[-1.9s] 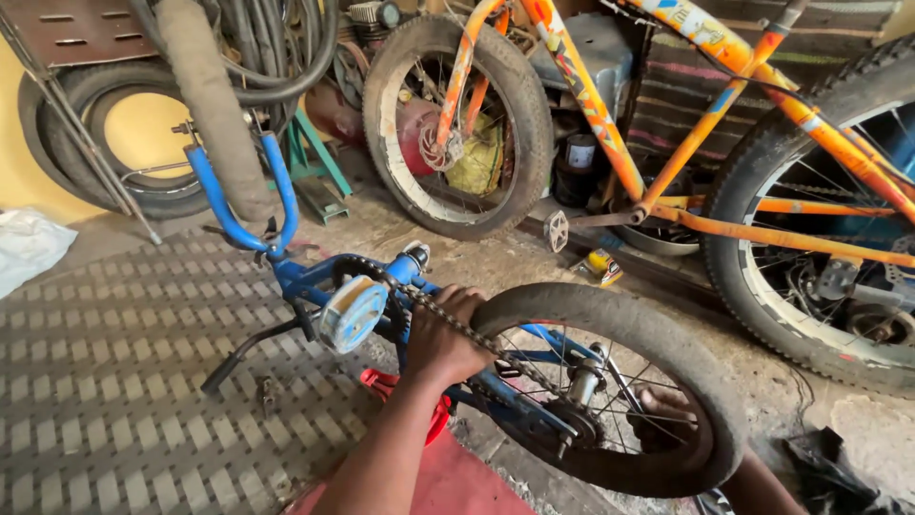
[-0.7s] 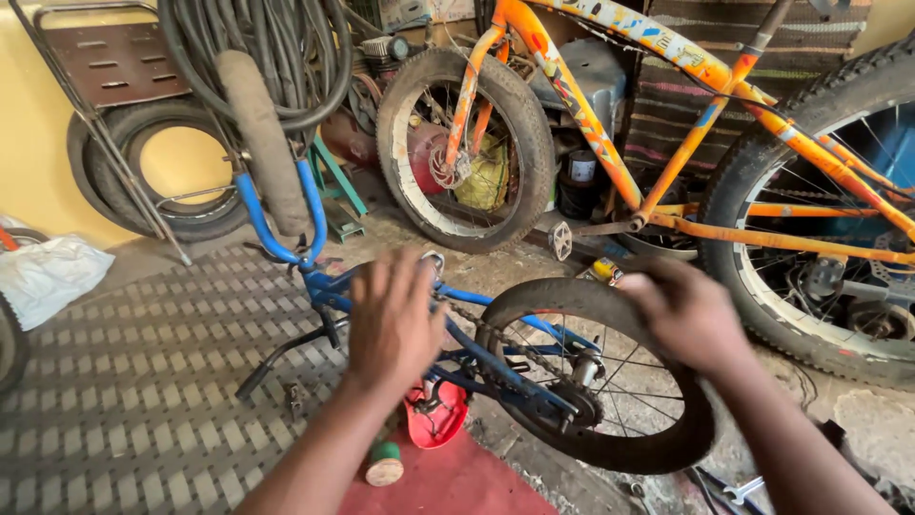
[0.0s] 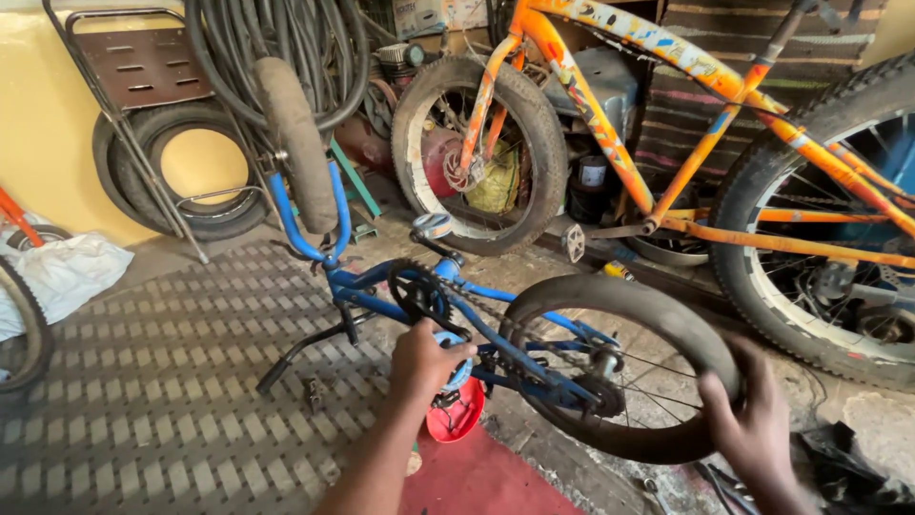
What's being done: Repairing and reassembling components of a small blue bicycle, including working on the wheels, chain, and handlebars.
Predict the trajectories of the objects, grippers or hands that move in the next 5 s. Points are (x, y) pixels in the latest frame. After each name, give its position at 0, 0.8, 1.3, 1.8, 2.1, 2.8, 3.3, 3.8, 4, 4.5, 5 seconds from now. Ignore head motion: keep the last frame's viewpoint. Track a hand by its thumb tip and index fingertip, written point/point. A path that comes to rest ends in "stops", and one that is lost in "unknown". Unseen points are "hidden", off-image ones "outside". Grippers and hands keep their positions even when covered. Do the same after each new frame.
small blue bicycle: (425, 320) (425, 320) (435, 323) (420, 325) (422, 322) (417, 336) (407, 326) (423, 311) (419, 314) (424, 318) (424, 276)
left hand: (473, 349)/(446, 338) (372, 293)/(351, 276) (378, 268)/(345, 259) (376, 254)/(354, 244) (379, 256)/(357, 243) (232, 201)/(158, 202) (311, 197)/(273, 173) (364, 323)/(384, 331) (370, 336)/(401, 337) (389, 314)/(420, 297) (412, 256)/(419, 264)
right hand: (705, 375)/(733, 337) (620, 333)/(655, 272) (703, 375)/(745, 342) (656, 360)/(704, 311) (640, 318)/(652, 268) (650, 281)/(665, 240) (637, 272)/(652, 237) (622, 264)/(635, 214) (505, 298)/(517, 256) (480, 271)/(467, 256) (510, 249)/(504, 232)

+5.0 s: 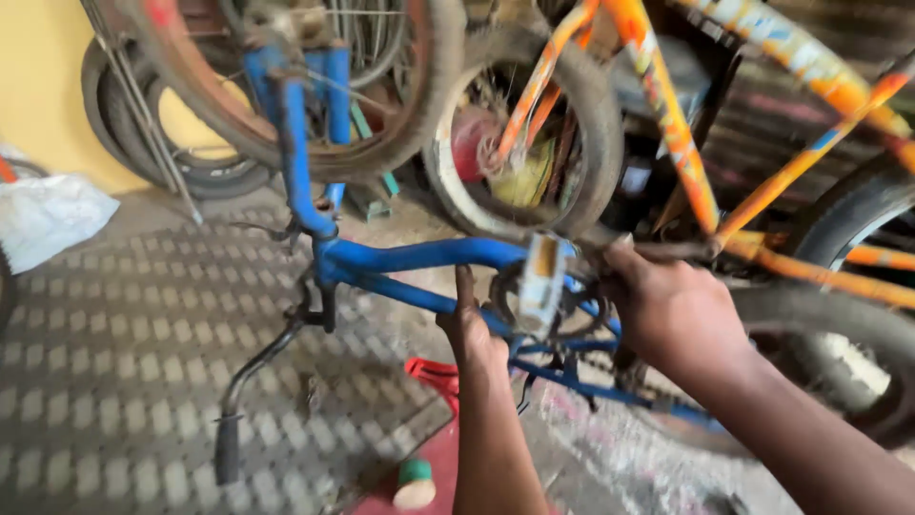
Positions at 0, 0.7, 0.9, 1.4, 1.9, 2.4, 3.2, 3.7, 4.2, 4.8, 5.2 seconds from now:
small blue bicycle: (479, 300) (526, 238) (569, 259) (594, 332) (550, 368) (485, 337) (489, 387) (437, 361) (454, 326) (418, 350) (418, 360)
left hand: (461, 269)/(463, 278) (549, 212)/(517, 214) (611, 243)/(588, 221) (593, 305)/(593, 300) (563, 331)/(562, 323) (226, 302)/(379, 253) (250, 25)/(338, 30) (162, 106)/(278, 83) (462, 285)/(457, 304) (499, 431)/(481, 426) (502, 441)/(487, 432)
right hand: (619, 288)/(610, 261) (599, 163)/outside (672, 63)/outside (846, 231)/(835, 239) (623, 275)/(638, 272) (545, 262)/(553, 247) (641, 401)/(661, 359) outside/(616, 458) (561, 505)/(577, 457) outside/(554, 480) (564, 407)/(564, 353)

